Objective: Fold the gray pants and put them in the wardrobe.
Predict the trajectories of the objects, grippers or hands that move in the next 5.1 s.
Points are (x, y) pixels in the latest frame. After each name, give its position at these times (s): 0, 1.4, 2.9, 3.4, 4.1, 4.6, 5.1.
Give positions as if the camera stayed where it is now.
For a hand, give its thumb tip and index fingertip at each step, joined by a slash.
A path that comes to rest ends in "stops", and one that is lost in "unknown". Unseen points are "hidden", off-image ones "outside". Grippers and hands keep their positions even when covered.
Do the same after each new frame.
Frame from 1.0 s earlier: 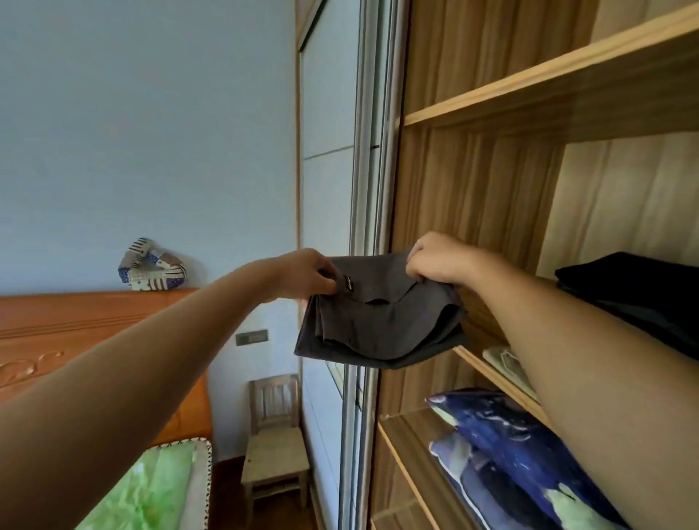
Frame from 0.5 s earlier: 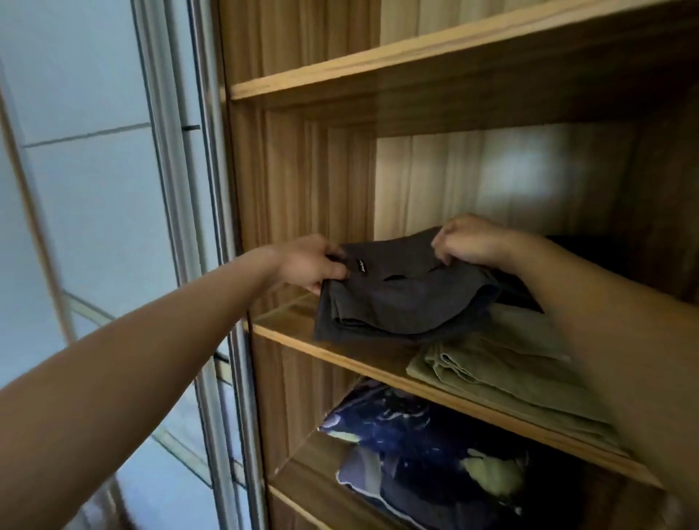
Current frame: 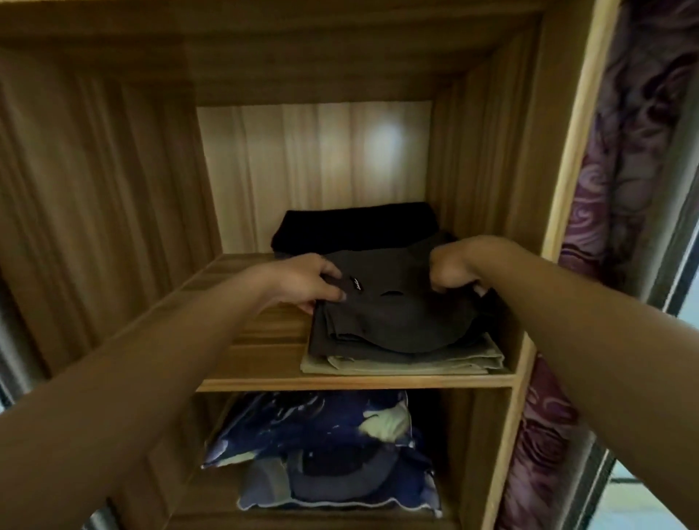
folded gray pants: (402, 303) (392, 311) (383, 338) (383, 338) (383, 338) (383, 338) hidden
white sliding wardrobe door: outside outside outside outside outside (72, 242) (189, 231)
left hand: (347, 297)/(344, 278) (372, 297)/(371, 291) outside (22, 434)/(5, 396) (107, 397)/(102, 365) (219, 413)/(292, 363) (385, 393)/(467, 364)
right hand: (441, 286)/(440, 274) (376, 286)/(395, 294) (36, 515)/(147, 462) outside/(0, 287) (12, 172)/(74, 176) (274, 196)/(231, 94) (469, 232)/(483, 93)

